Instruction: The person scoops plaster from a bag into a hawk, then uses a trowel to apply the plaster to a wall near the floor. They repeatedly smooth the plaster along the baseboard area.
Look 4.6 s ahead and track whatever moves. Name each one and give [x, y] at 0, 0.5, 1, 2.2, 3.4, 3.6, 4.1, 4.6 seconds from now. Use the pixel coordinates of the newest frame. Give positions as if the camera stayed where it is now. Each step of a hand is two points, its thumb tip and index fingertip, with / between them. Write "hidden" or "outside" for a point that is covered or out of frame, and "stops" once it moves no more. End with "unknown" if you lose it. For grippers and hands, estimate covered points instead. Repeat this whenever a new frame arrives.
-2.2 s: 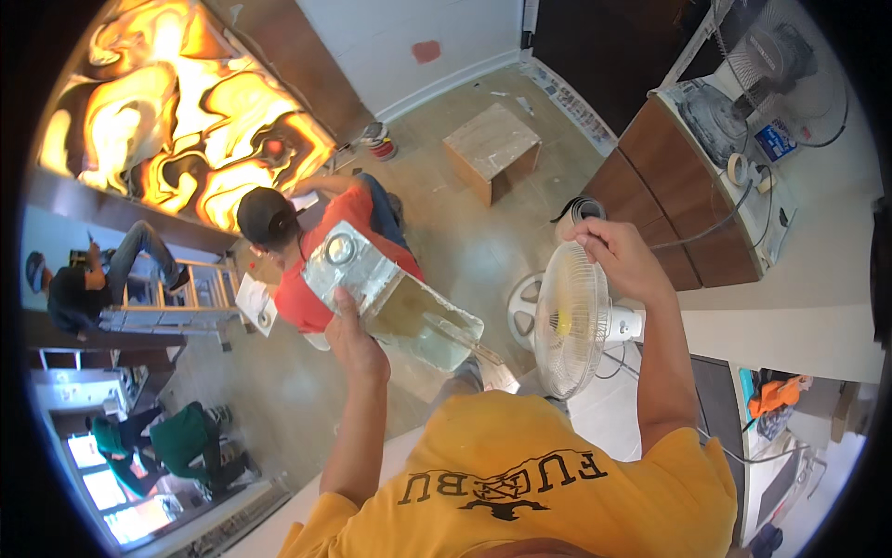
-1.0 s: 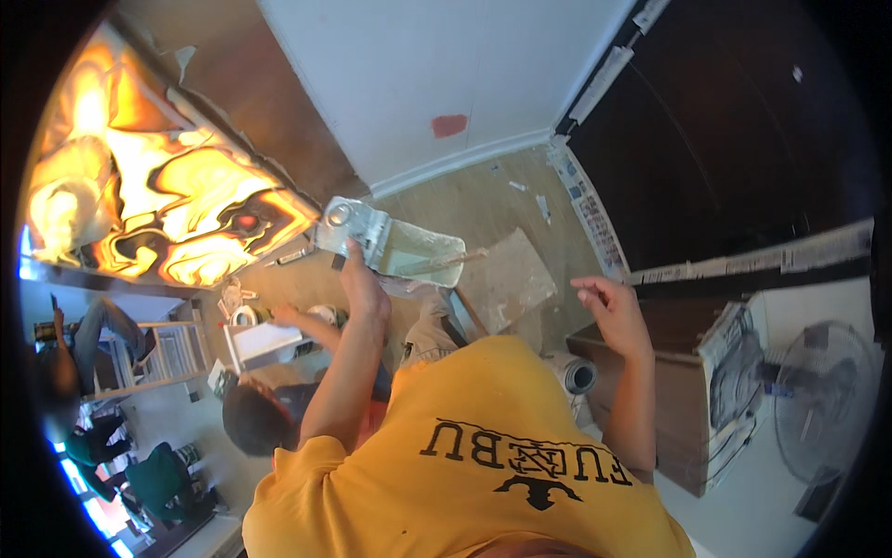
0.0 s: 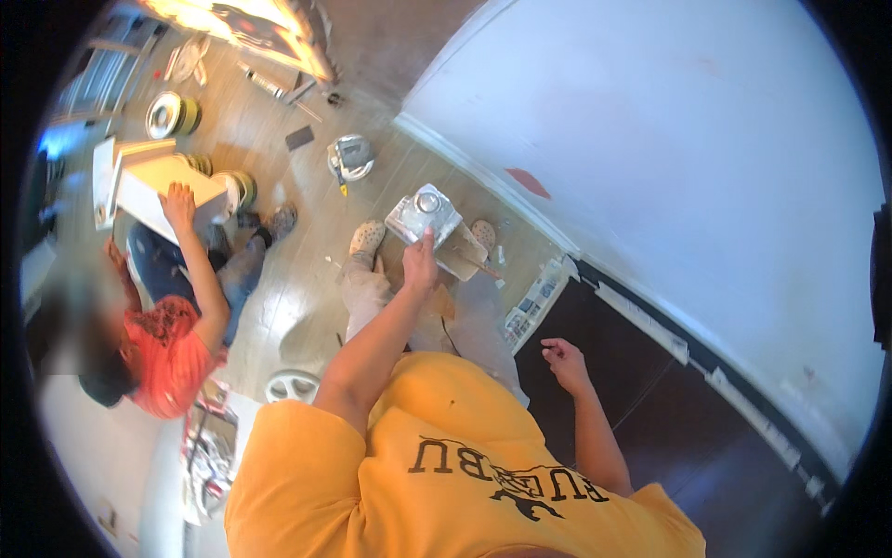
cut-open rectangular metal can: [436, 230] [436, 200] [415, 189] stops
wooden mixing stick: [477, 265] [463, 211] [438, 213] [430, 210] stops
gray metal scraper blade: [354, 153] [354, 153] [354, 153] [354, 153] [362, 143] [364, 142] [358, 164] [333, 159]
left hand: [428, 229]/[434, 249] [408, 198]/[419, 201] [379, 185]/[385, 185] [347, 221]/[339, 234] [321, 164]/[325, 183] [321, 162]/[325, 179] [352, 158]/[332, 146] [338, 157]/[333, 147]
right hand: [543, 353]/[543, 345] [515, 281]/[532, 266] [516, 261]/[532, 246] [435, 185]/[441, 168] [373, 145]/[385, 132] [375, 144]/[381, 138] [377, 155]/[381, 159] [394, 133]/[397, 133]

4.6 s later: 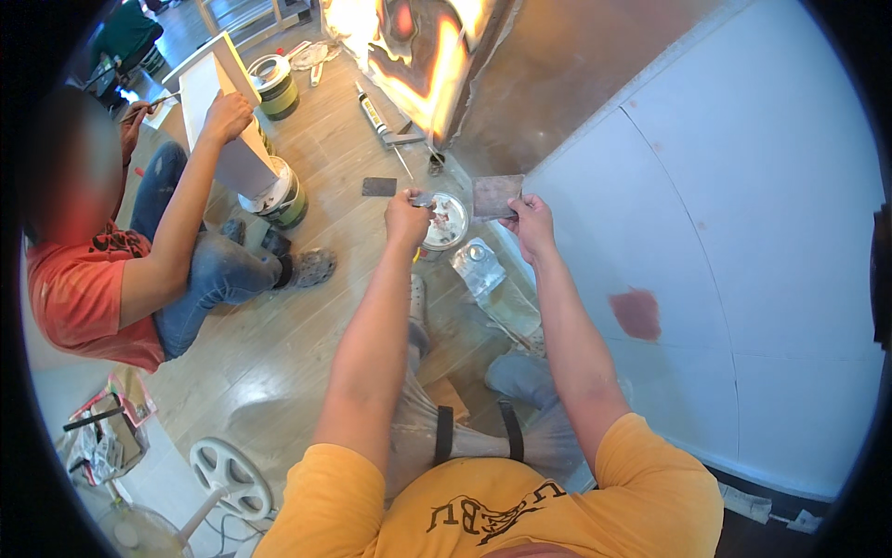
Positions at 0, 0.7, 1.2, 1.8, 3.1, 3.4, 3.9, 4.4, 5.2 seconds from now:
wooden mixing stick: [510, 332] [510, 332] [510, 332] [510, 332] [510, 332] [510, 332] [507, 329] [573, 334] [587, 349]
gray metal scraper blade: [422, 202] [466, 190] [454, 174] [588, 383] [481, 248] [467, 253] [484, 269] [492, 299] [506, 309]
dark metal scraper blade: [498, 197] [497, 191] [554, 211] [599, 322] [563, 365] [523, 366] [521, 356] [597, 387] [619, 413]
left hand: [427, 206]/[425, 193] [456, 189]/[445, 187] [440, 172]/[444, 163] [551, 364]/[559, 352] [468, 238]/[468, 231] [457, 248]/[453, 239] [476, 264]/[471, 256] [493, 283]/[483, 275] [502, 283]/[502, 288]
right hand: [511, 198]/[513, 202] [497, 199]/[507, 200] [555, 231]/[566, 219] [583, 361]/[592, 346] [563, 336]/[564, 333] [517, 348]/[525, 323] [521, 318]/[518, 315] [596, 334]/[590, 333] [620, 355]/[611, 349]

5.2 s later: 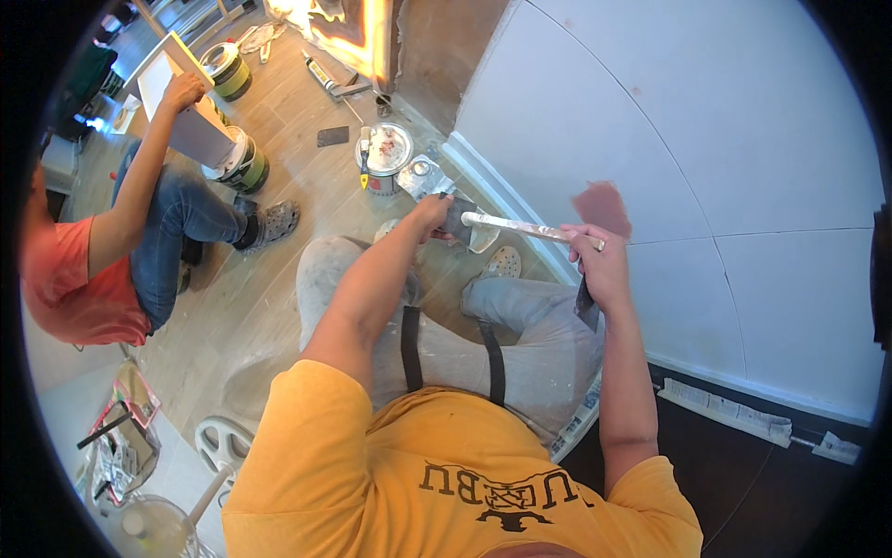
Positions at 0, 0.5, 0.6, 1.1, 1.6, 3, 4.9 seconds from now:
wooden mixing stick: [532, 230] [538, 229] [544, 230] [497, 197] hidden hidden hidden
gray metal scraper blade: [457, 218] [450, 219] [448, 217] [449, 186] [531, 189] [631, 384] [563, 265]
dark metal scraper blade: [588, 304] [599, 299] [596, 300] [518, 259] [554, 287] [678, 472] [629, 354]
left hand: [452, 196]/[455, 203] [443, 195]/[440, 198] [440, 194]/[438, 199] [440, 165]/[449, 175] [509, 209]/[528, 173] [620, 387]/[625, 367] [582, 249]/[571, 248]
right hand: [574, 236]/[564, 233] [585, 235]/[575, 234] [582, 234]/[573, 233] [522, 220]/[528, 223] [581, 281]/[558, 262] [708, 464]/[704, 442] [629, 363]/[632, 354]

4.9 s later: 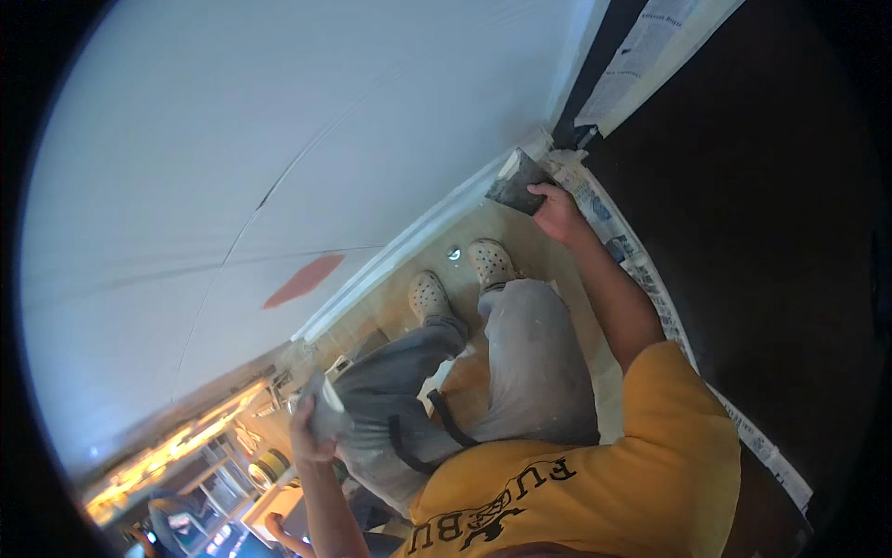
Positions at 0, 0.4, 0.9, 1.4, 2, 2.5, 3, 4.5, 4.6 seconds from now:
gray metal scraper blade: [323, 410] [296, 412] stops
dark metal scraper blade: [520, 183] [515, 178] [512, 168] [529, 172] [525, 159] [533, 162] [529, 157] [532, 149] [535, 146]
left hand: [305, 397]/[316, 381] [281, 407]/[296, 388] [277, 409]/[291, 392] stops
right hand: [534, 186]/[523, 173] [521, 175]/[523, 177] [515, 160]/[517, 159] [531, 164]/[534, 162] [526, 150]/[528, 150] [537, 157]/[542, 154] [533, 151]/[538, 152] [536, 139]/[541, 136] [538, 141]/[543, 138]

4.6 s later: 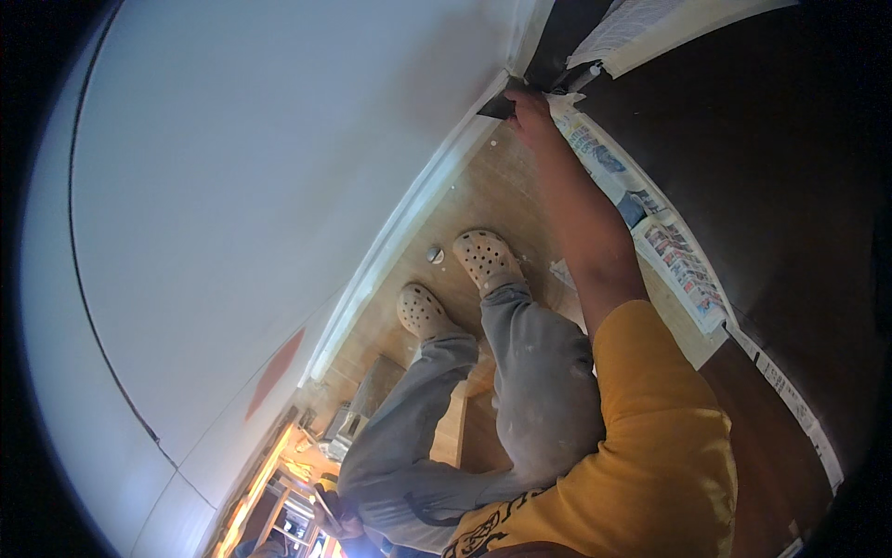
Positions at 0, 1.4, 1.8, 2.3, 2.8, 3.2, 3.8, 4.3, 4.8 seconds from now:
gray metal scraper blade: [328, 504] [375, 446] [335, 457] [320, 506] [320, 513] [323, 513] [328, 516] [327, 515] [335, 521]
dark metal scraper blade: [500, 100] [403, 388] [504, 154] [507, 109] [497, 105] [503, 113] [494, 108] [503, 120] [479, 133]
left hand: [314, 506]/[318, 487] [341, 447]/[348, 382] [313, 462]/[313, 421] [310, 508]/[311, 485] [311, 512]/[310, 490] [311, 515]/[309, 490] [314, 513]/[313, 494] stops
right hand: [503, 94]/[509, 86] [463, 368]/[418, 433] [515, 158]/[502, 143] [505, 103]/[511, 103] [495, 96]/[498, 92] [500, 107]/[504, 98] [493, 97]/[497, 93] [508, 115]/[508, 111] [479, 126]/[485, 124]

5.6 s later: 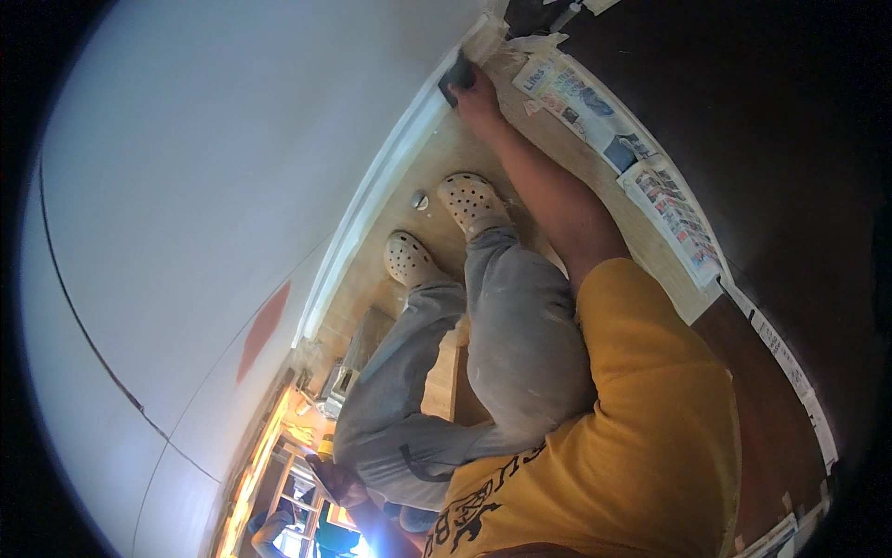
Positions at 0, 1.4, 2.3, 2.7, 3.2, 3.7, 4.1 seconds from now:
gray metal scraper blade: [326, 476] outside outside outside outside [404, 525] [405, 554]
dark metal scraper blade: [457, 80] outside outside outside outside outside outside
left hand: [305, 461]/[303, 445] outside [404, 553]/outside outside outside [370, 530]/[380, 521] outside/[381, 547]
right hand: [461, 76]/[469, 59] outside outside outside outside outside outside

